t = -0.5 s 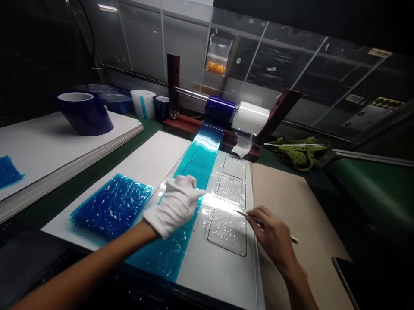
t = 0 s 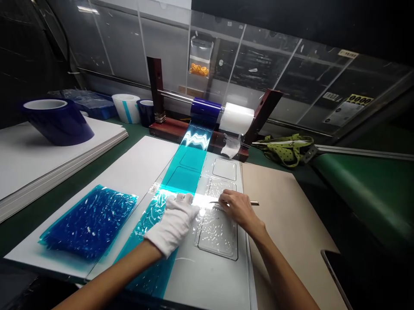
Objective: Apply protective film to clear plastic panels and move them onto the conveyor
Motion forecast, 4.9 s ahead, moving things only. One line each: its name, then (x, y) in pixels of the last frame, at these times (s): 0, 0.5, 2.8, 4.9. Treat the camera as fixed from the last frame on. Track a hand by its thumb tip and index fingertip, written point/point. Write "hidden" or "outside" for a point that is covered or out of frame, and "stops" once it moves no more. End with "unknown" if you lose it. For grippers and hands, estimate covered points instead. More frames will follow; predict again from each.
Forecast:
metal craft knife: (234, 202) (287, 261) (221, 249) hidden
right hand: (223, 200)/(222, 206) (265, 245)/(263, 251) (205, 240)/(202, 243) unknown

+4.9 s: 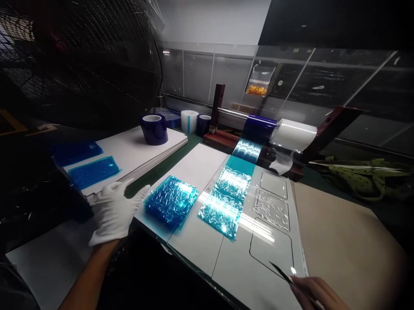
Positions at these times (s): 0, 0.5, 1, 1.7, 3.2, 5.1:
metal craft knife: hidden (239, 195) (273, 212) (265, 235) (317, 264) outside
left hand: (151, 188)/(138, 181) (213, 194)/(210, 191) (208, 192)/(209, 190) (215, 224)/(217, 198) unknown

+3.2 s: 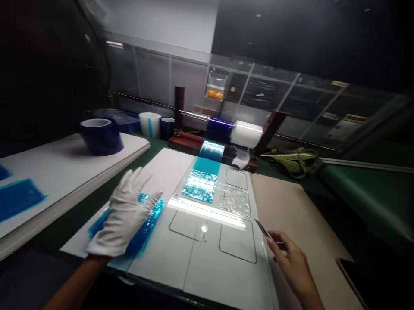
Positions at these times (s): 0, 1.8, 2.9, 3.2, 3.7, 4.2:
metal craft knife: (272, 241) (321, 262) stops
right hand: (269, 238)/(267, 237) outside outside unknown

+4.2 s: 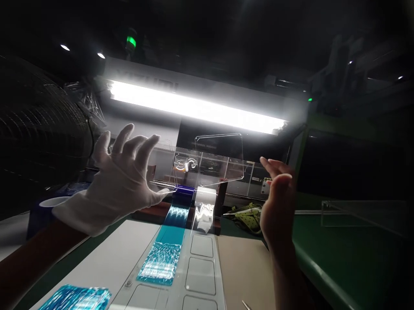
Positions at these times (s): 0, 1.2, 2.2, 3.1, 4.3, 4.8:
clear plastic panel: (157, 168) (172, 270) (164, 281) outside outside hidden
clear plastic panel: (219, 158) (238, 270) (218, 267) outside outside (236, 268)
clear plastic sprue: (186, 164) (195, 266) (192, 273) (180, 306) hidden (222, 260)
left hand: (169, 186)/(156, 135) (163, 276)/(173, 224) (163, 303)/(169, 232) outside/(166, 267) outside/(167, 291) unknown
right hand: (285, 179)/(259, 161) outside/(254, 300) outside/(257, 283) outside/(217, 275) outside/(239, 283) (238, 278)/(239, 251)

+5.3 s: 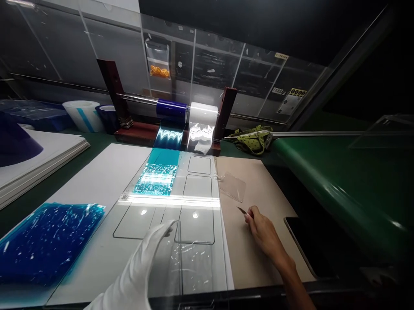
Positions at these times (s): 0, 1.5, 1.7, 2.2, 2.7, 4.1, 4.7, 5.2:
metal craft knife: (253, 222) outside outside (272, 248) (267, 245) stops
clear plastic panel: hidden outside outside (185, 291) (176, 288) (196, 222) stops
clear plastic panel: (233, 187) (233, 187) (233, 187) (233, 187) (233, 187) (233, 180) (224, 206) (197, 256)
clear plastic sprue: (219, 178) (219, 178) (219, 178) (219, 178) (219, 178) (220, 177) (225, 203) (220, 243)
right hand: (247, 215)/(246, 220) outside outside (250, 238)/(254, 231) outside/(180, 250) (223, 175)/(227, 171) (242, 202)/(238, 201) (231, 234)/(218, 233)

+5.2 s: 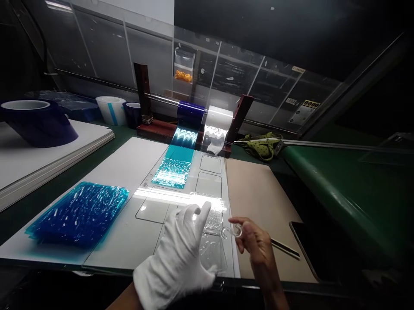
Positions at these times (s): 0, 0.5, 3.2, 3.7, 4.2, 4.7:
metal craft knife: (279, 245) (279, 245) (274, 238) (217, 285) (216, 283) (229, 285)
clear plastic panel: (211, 241) (207, 241) (194, 266) (196, 287) (204, 290) (217, 279)
clear plastic sprue: (234, 231) (224, 233) hidden hidden hidden hidden
left hand: (216, 263)/(207, 201) (209, 247)/(205, 205) (186, 290)/(195, 217) outside/(191, 231) outside/(199, 235) outside/(226, 227)
right hand: (245, 223)/(231, 223) (226, 232)/(221, 241) (266, 232)/(259, 231) outside/(205, 297) outside/(208, 302) outside/(218, 297)

